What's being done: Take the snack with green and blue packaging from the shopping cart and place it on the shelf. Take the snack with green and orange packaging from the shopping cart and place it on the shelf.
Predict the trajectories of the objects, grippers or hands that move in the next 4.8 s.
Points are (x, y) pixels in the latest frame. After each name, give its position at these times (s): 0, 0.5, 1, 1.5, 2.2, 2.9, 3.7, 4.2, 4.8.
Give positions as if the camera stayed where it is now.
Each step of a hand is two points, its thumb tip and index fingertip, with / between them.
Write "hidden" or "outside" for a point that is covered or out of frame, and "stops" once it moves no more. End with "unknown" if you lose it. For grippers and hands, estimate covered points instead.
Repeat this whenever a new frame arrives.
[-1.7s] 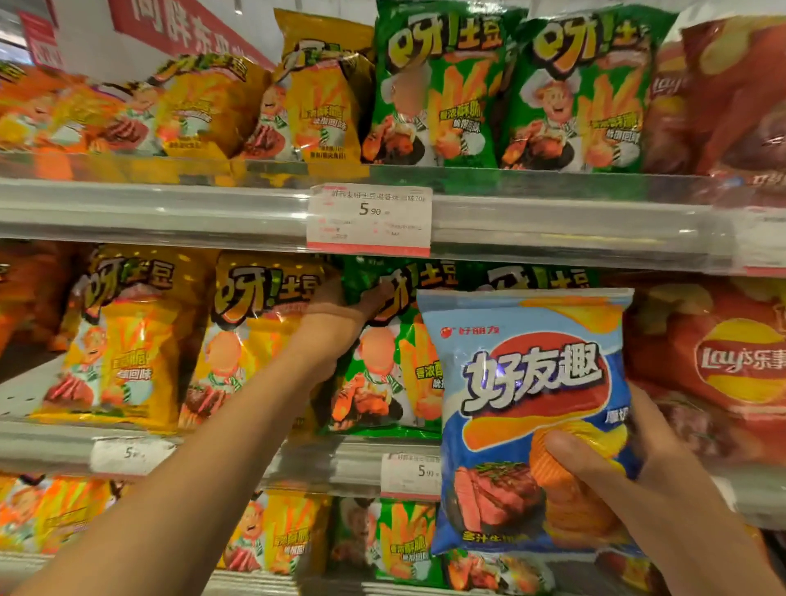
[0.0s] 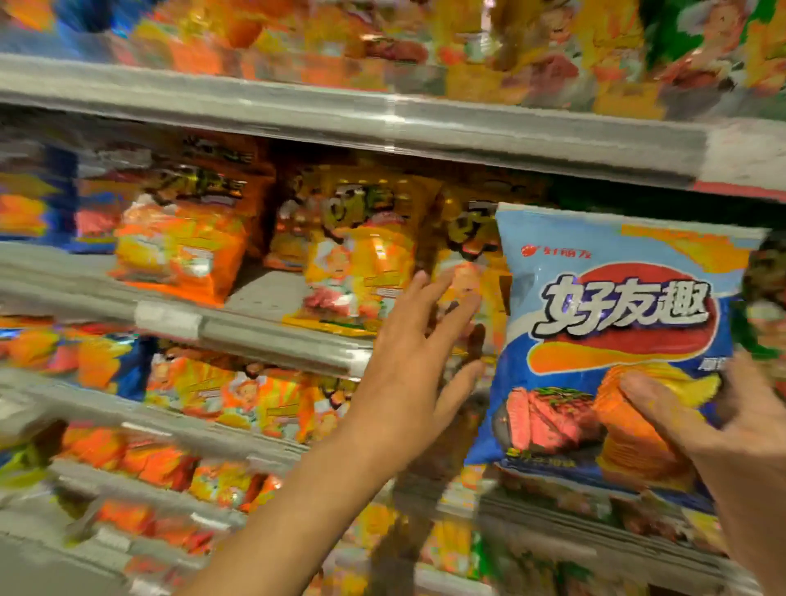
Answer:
blue ridged chip bag: (614, 356) outside outside outside outside outside hidden hidden hidden
left hand: (445, 365)/(442, 301) (73, 363)/(67, 298) outside outside outside outside outside outside outside
right hand: (607, 391)/(626, 339) (99, 323)/(202, 274) outside/(53, 188) (20, 185)/(89, 174) outside/(36, 186) outside/(55, 186) outside outside outside

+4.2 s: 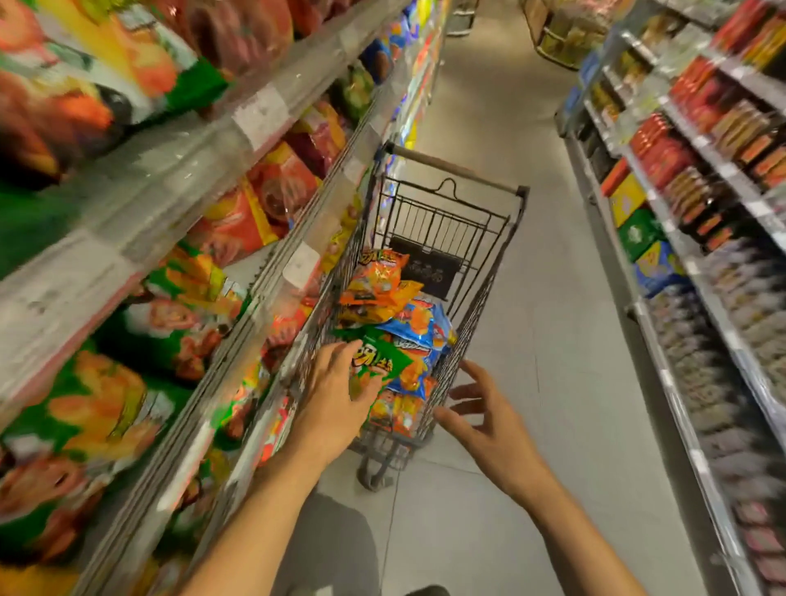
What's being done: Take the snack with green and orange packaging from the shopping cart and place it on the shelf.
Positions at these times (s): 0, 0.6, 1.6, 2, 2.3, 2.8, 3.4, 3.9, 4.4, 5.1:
green potato stick bag: (378, 360) (378, 360) (395, 349) (391, 333) (397, 360) (444, 514) outside hidden hidden hidden
orange potato stick bag: (376, 275) (376, 275) (393, 275) (462, 263) (491, 281) (515, 361) (558, 386) hidden hidden outside
left hand: (375, 372)/(359, 337) (367, 338)/(350, 330) (392, 366)/(382, 351) (400, 336)/(372, 328) (417, 370)/(357, 346) (470, 511)/(390, 518) unknown
right hand: (435, 408)/(453, 360) (399, 278)/(410, 273) (407, 277)/(408, 277) (488, 275)/(476, 253) (534, 288)/(507, 248) (570, 363)/(524, 320) (713, 395)/(548, 296) unknown

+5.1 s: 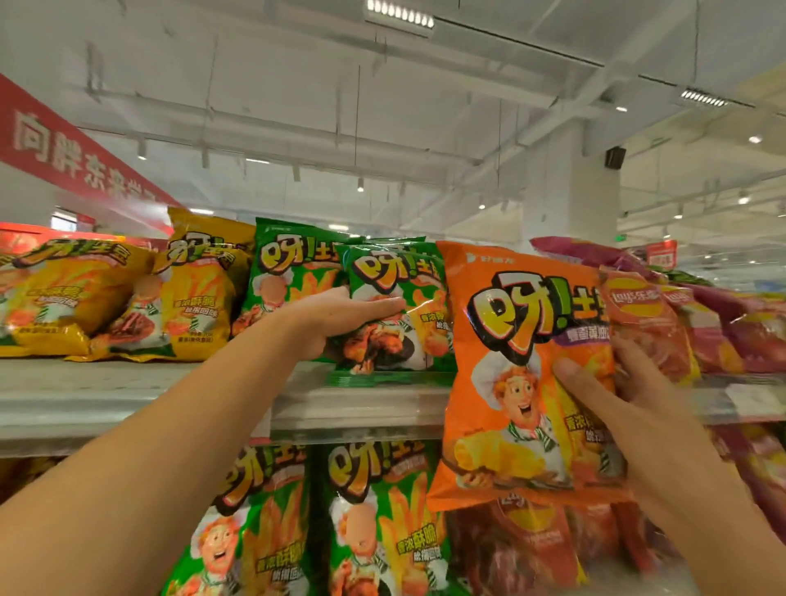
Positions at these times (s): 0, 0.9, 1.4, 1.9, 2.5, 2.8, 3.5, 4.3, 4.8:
green potato stick bag: (395, 310) (374, 280) (374, 280) (374, 280) (374, 280) (374, 280) (374, 280) (374, 280) hidden
orange potato stick bag: (531, 375) (375, 417) outside outside outside outside outside outside outside
left hand: (413, 301)/(365, 304) (265, 362)/(254, 282) outside outside outside outside outside outside outside
right hand: (564, 368)/(569, 332) (393, 411)/(434, 348) outside outside outside outside outside outside outside

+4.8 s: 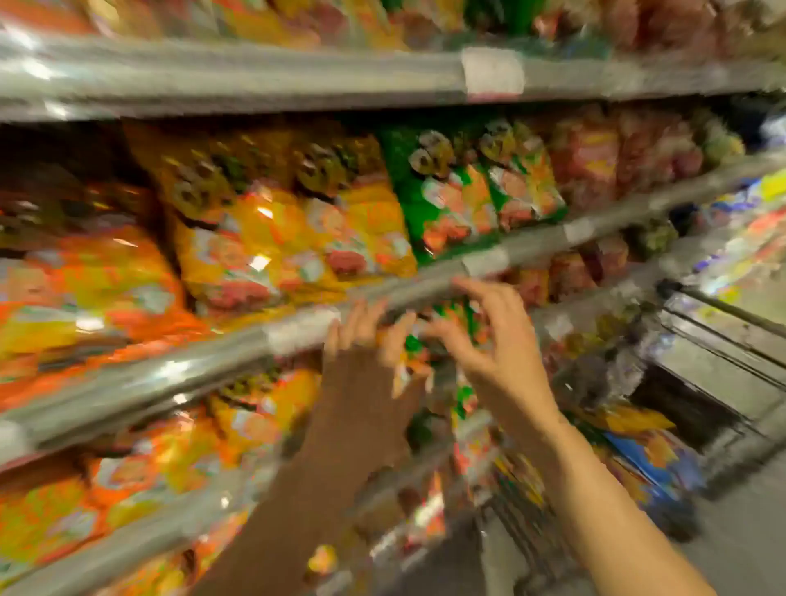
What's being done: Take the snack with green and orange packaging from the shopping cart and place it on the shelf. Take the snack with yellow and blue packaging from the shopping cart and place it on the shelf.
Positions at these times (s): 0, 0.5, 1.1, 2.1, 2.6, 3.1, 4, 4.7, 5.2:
yellow potato stick bag: (632, 420) (632, 420) (632, 420) (617, 406) (624, 402) (628, 381) outside outside outside
blue ridged chip bag: (657, 457) (657, 457) (657, 457) (652, 450) (657, 451) (700, 409) outside (758, 558) outside
left hand: (420, 366)/(404, 326) (584, 394)/(568, 365) (606, 395)/(592, 386) (602, 403)/(589, 420) (602, 409)/(600, 420) (595, 404)/(593, 405) (724, 491)/(684, 457) outside unknown
right hand: (436, 321)/(445, 282) (677, 378)/(688, 363) (669, 426)/(681, 425) (640, 442)/(651, 454) (644, 442)/(651, 461) (693, 415)/(700, 415) outside (734, 540)/(708, 467) outside/(586, 551)

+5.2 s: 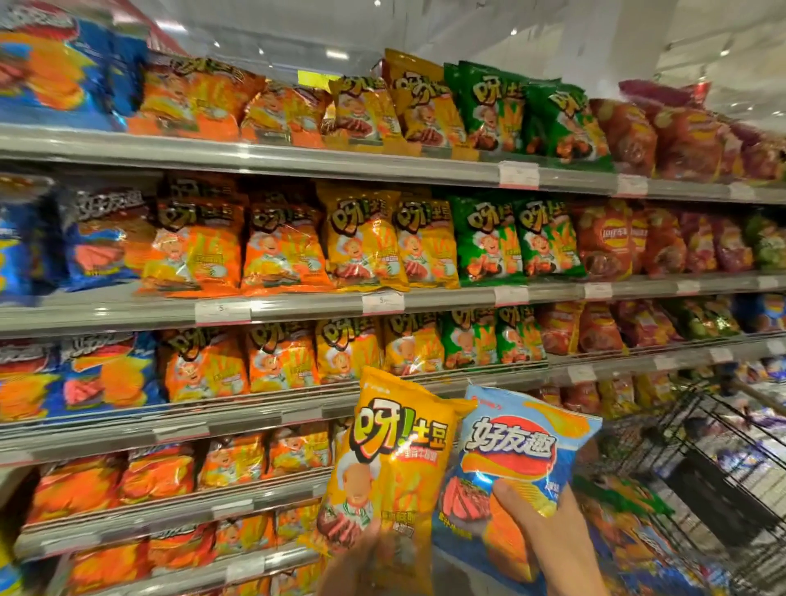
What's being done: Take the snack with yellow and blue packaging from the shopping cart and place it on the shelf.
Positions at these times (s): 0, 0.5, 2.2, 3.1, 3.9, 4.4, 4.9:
yellow potato stick bag: (451, 365) (375, 288) (460, 100) (477, 119) (322, 102) stops
blue ridged chip bag: (510, 485) (494, 317) (554, 160) (537, 164) (288, 208) (96, 242) (106, 236)
right hand: (494, 482)/(523, 458) (479, 311)/(501, 285) (563, 159)/(558, 138) (542, 159)/(538, 140) unknown

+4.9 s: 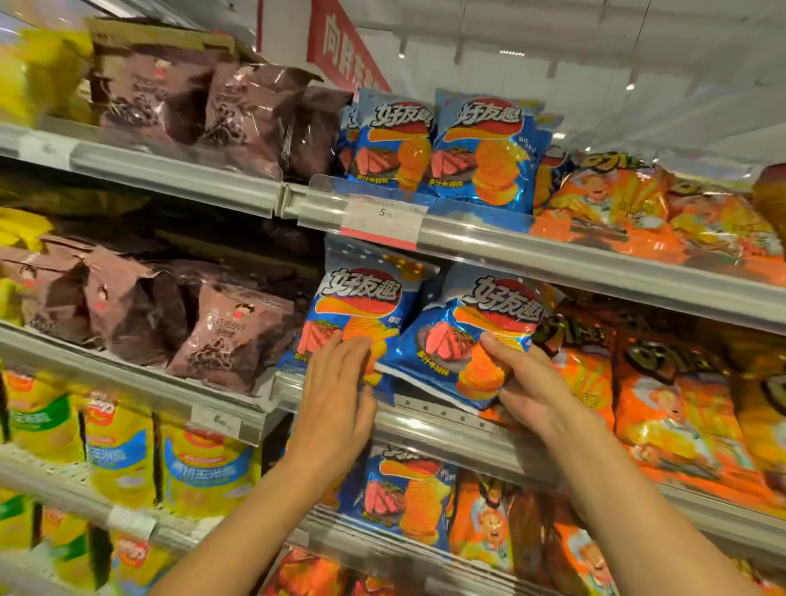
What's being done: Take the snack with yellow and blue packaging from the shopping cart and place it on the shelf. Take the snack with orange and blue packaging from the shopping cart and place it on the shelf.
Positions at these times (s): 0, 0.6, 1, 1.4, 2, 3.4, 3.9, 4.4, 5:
left hand: (367, 389)/(366, 344) (385, 396)/(375, 354) (394, 407)/(373, 349) (453, 424)/(447, 363) (527, 452)/(514, 393) outside outside outside outside
right hand: (480, 345)/(477, 330) (465, 345)/(482, 337) (457, 344)/(489, 340) (475, 334)/(528, 302) (548, 410)/(570, 365) outside outside outside outside

